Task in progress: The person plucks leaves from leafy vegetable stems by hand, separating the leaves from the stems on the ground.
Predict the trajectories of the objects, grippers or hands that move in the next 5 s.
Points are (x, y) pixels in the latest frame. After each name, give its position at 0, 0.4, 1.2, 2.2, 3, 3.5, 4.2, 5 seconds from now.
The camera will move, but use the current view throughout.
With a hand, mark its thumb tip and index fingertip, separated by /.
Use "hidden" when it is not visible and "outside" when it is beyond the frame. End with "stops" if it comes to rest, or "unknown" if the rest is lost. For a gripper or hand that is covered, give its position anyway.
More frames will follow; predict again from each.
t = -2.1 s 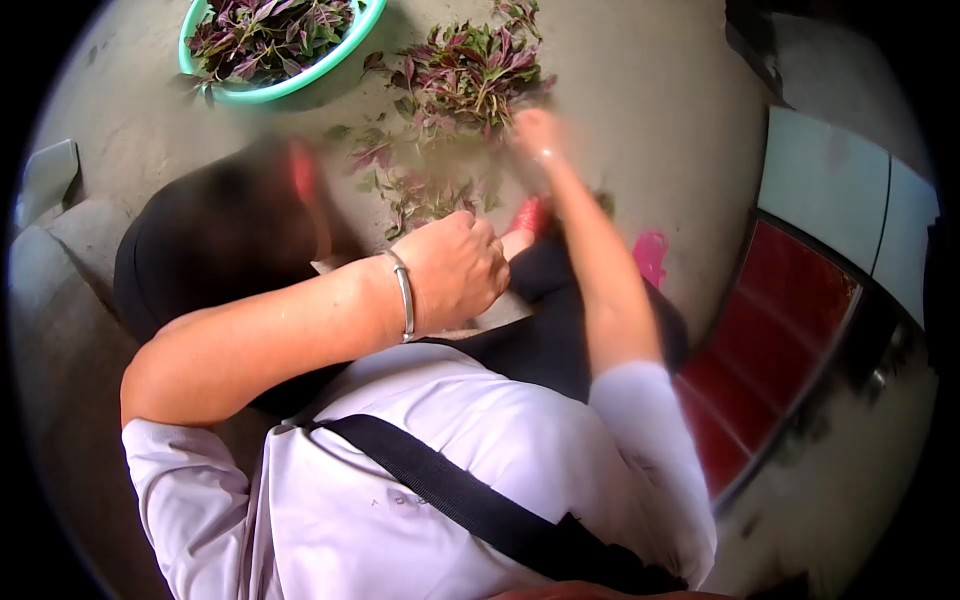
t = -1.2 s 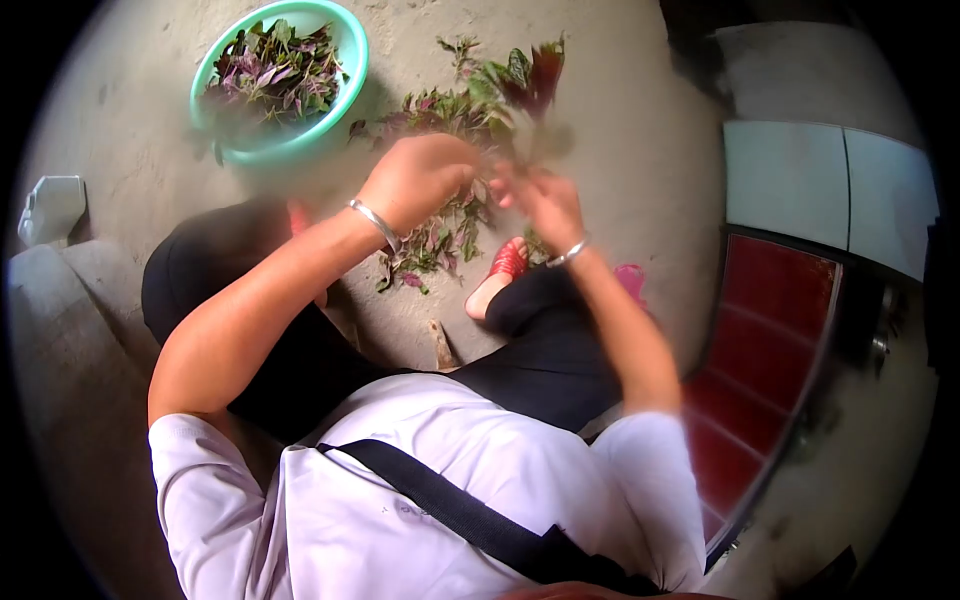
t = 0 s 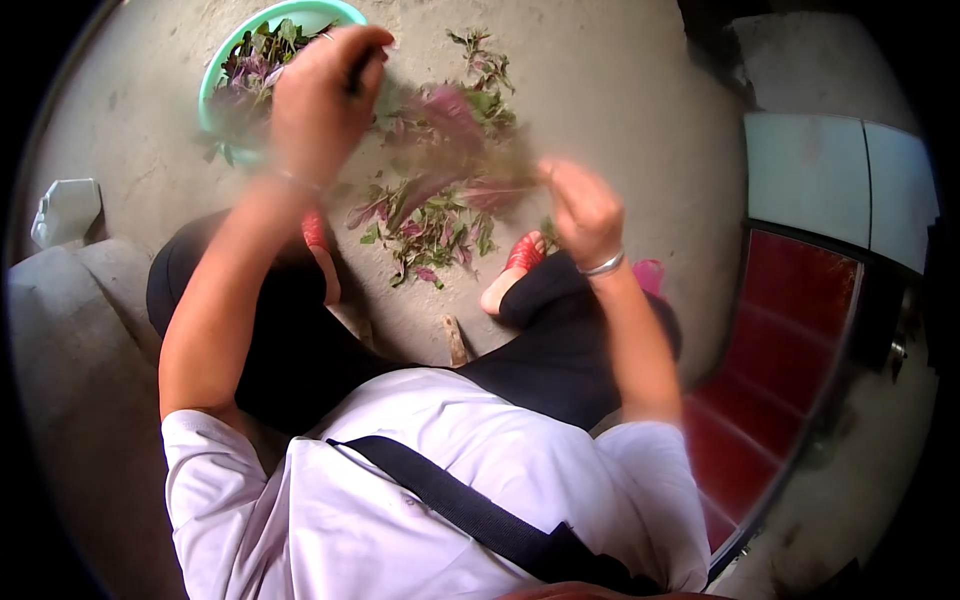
purple and green leafy stem: (473, 162) (472, 242) (620, 128) (463, 153) (447, 185) (479, 173) (466, 261) (481, 238)
left hand: (385, 61)/(397, 36) (461, 185)/(478, 172) (428, 204)/(453, 165) (495, 161)/(509, 147) (504, 163)/(506, 151) (410, 72)/(422, 78) (474, 177)/(483, 163) (485, 228)/(510, 212)
right hand: (559, 182)/(550, 166) (543, 194)/(532, 179) (557, 186)/(532, 181) (515, 204)/(477, 201) (493, 212)/(469, 215) (530, 185)/(511, 193) (519, 198)/(507, 214) (515, 203)/(498, 206)

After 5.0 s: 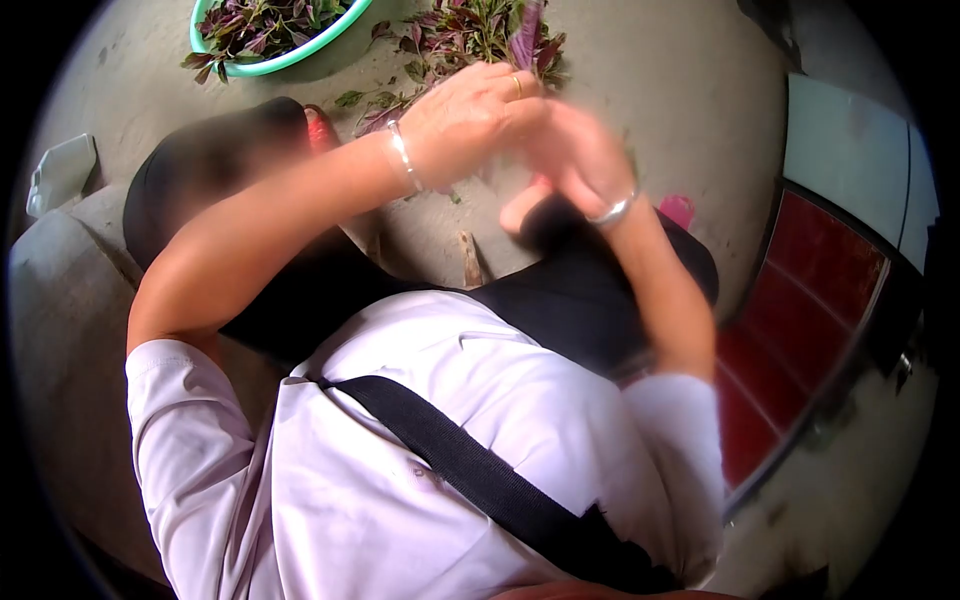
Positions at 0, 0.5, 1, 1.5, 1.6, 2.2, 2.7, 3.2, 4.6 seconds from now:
purple and green leafy stem: (526, 67) (525, 110) (622, 160) (590, 104) (590, 104) hidden hidden hidden hidden
green leafy stem with red tinge: hidden hidden hidden hidden (492, 55) (551, 35) (537, 39) outside (580, 24)
left hand: (512, 130)/(543, 113) (521, 183)/(560, 166) (485, 200)/(511, 182) (455, 182)/(470, 154) (453, 177)/(469, 148) (495, 59)/(500, 39) (468, 1)/outside (516, 72)/(566, 40) (527, 60)/(529, 45)
right hand: (549, 106)/(528, 107) (576, 131)/(564, 124) (631, 181)/(634, 173) (481, 67)/(496, 67) (482, 65)/(490, 66) (551, 68)/(552, 58) (558, 92)/(548, 87) (571, 66)/(536, 67) (554, 85)/(560, 78)

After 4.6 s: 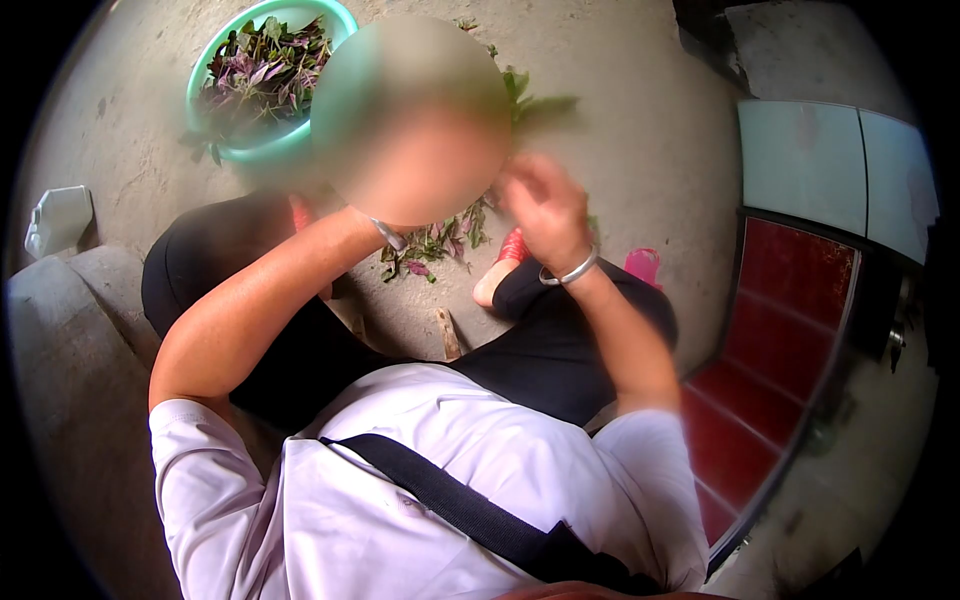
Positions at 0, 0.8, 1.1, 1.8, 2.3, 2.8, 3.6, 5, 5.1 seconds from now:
green leafy stem with red tinge: (521, 120) (524, 121) (521, 136) (504, 127) (510, 117) (494, 128) (540, 158) (584, 233) (572, 231)
left hand: (479, 158)/(481, 144) (462, 162)/(466, 154) (463, 165)/(468, 153) (451, 125)/(449, 117) (476, 183)/(472, 179) (501, 169)/(505, 191) (441, 240)/(442, 229) (464, 254)/(461, 237) (457, 285)/(451, 263)
right hand: (503, 177)/(507, 171) (511, 187)/(505, 172) (503, 187)/(503, 176) (511, 185)/(510, 176) (526, 176)/(530, 166) (527, 173)/(532, 165) (540, 168)/(539, 152) (597, 243)/(597, 243) (592, 246)/(593, 248)

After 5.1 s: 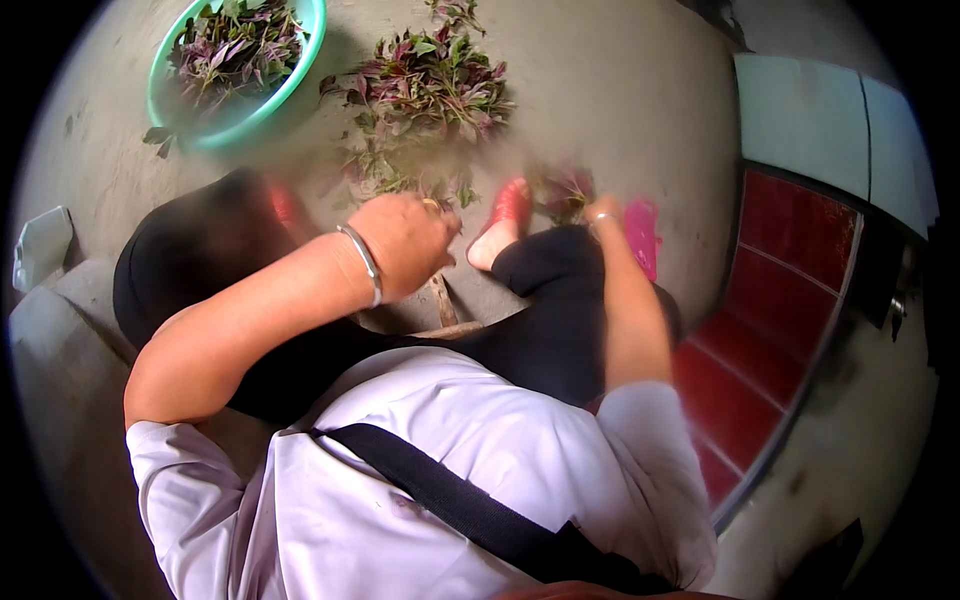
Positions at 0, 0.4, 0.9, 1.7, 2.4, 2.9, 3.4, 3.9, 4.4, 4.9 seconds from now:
bright green leafy stem: hidden (458, 88) (455, 73) (445, 72) (443, 52) (453, 63) (477, 75) (510, 88) (505, 92) (519, 95)
left hand: (444, 258)/(435, 233) (414, 241)/(408, 222) (406, 220)/(403, 204) (466, 107)/(473, 88) (459, 117)/(469, 118) (456, 124)/(458, 121) (454, 134)/(456, 116) (468, 117)/(470, 100) (463, 116)/(466, 99) (438, 88)/(417, 56)
right hand: (589, 201)/(590, 202) (465, 108)/(467, 108) (476, 93)/(475, 91) (477, 131)/(471, 115) (508, 111)/(506, 105) (484, 139)/(479, 135) (482, 115)/(475, 95) (500, 114)/(497, 99) (492, 128)/(496, 113) (510, 123)/(523, 104)

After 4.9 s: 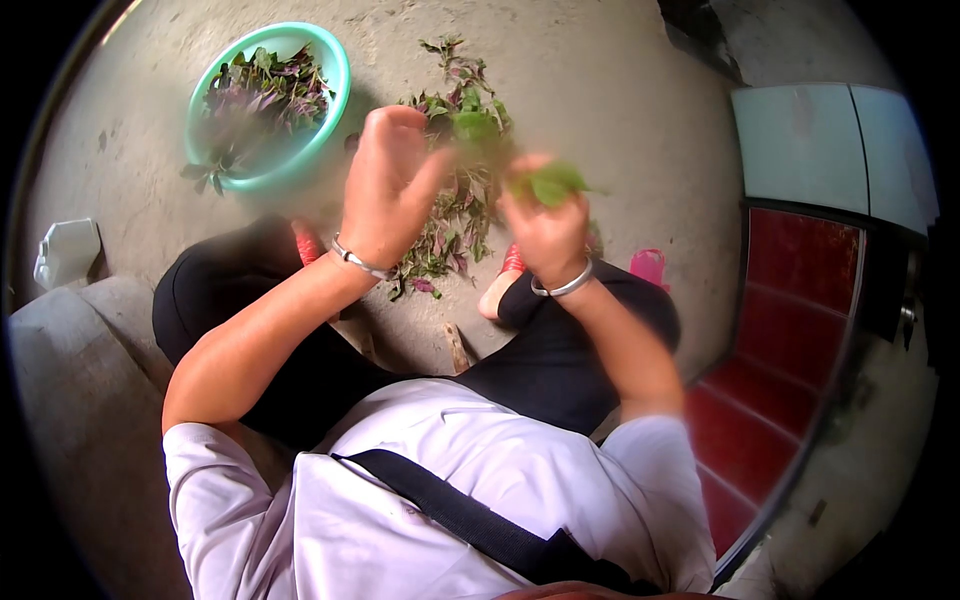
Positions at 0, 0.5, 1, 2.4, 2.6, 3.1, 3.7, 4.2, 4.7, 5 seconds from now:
bright green leafy stem: (513, 159) (476, 140) (457, 144) (492, 148) (492, 144) (494, 131) (482, 133) (478, 130) (470, 143) (474, 168)
left hand: (447, 156)/(429, 128) (461, 165)/(468, 156) (442, 159)/(446, 147) (441, 144)/(454, 137) (440, 148)/(448, 137) (440, 142)/(452, 135) (462, 176)/(478, 158) (436, 156)/(435, 153) (478, 190)/(489, 166) (472, 181)/(487, 162)
right hand: (507, 183)/(516, 167) (490, 198)/(512, 156) (502, 193)/(502, 181) (502, 193)/(491, 192) (506, 190)/(491, 192) (516, 182)/(495, 189) (503, 194)/(487, 191) (503, 195)/(488, 198) (502, 197)/(495, 189) (493, 198)/(486, 190)

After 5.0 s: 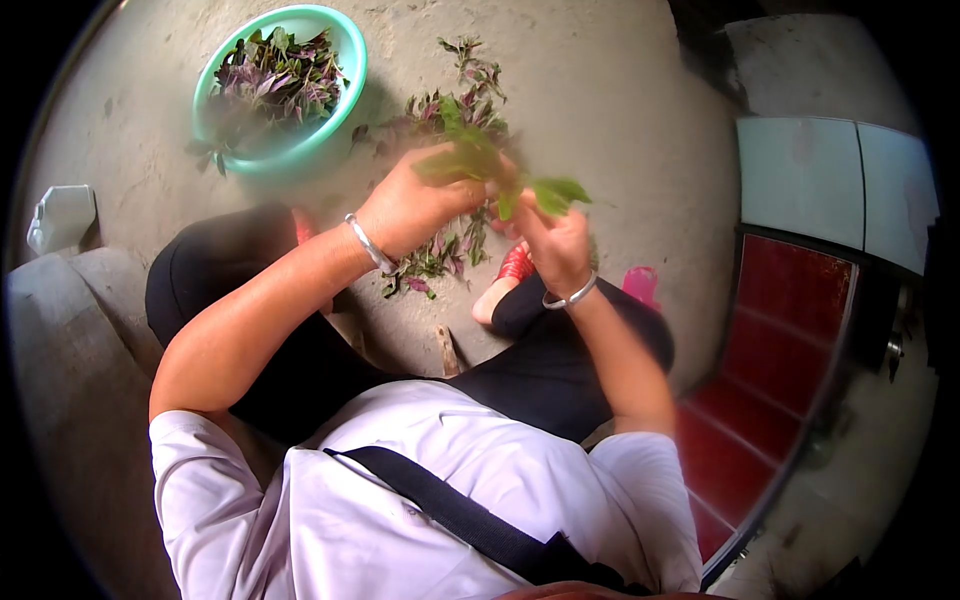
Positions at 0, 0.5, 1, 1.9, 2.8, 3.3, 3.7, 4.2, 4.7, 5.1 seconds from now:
bright green leafy stem: (495, 174) (493, 141) (496, 201) (519, 197) (562, 252) hidden hidden hidden hidden hidden
branching stem with small purple and green leaves: hidden hidden hidden hidden hidden (476, 162) (478, 160) (544, 136) (556, 140) (568, 137)
left hand: (495, 187)/(511, 170) (483, 199)/(494, 186) (474, 181)/(479, 169) (480, 157)/(493, 156) (471, 211)/(478, 194) (417, 265)/(429, 245) (439, 183)/(457, 168) (501, 189)/(502, 193) (503, 190)/(513, 202) (493, 184)/(492, 200)
right hand: (510, 205)/(502, 196) (514, 201)/(503, 204) (510, 209)/(498, 211) (573, 178)/(532, 175) (573, 232)/(575, 226) (477, 185)/(485, 177) (499, 188)/(499, 193) (594, 180)/(564, 175) (560, 158)/(545, 162) (541, 166)/(533, 167)

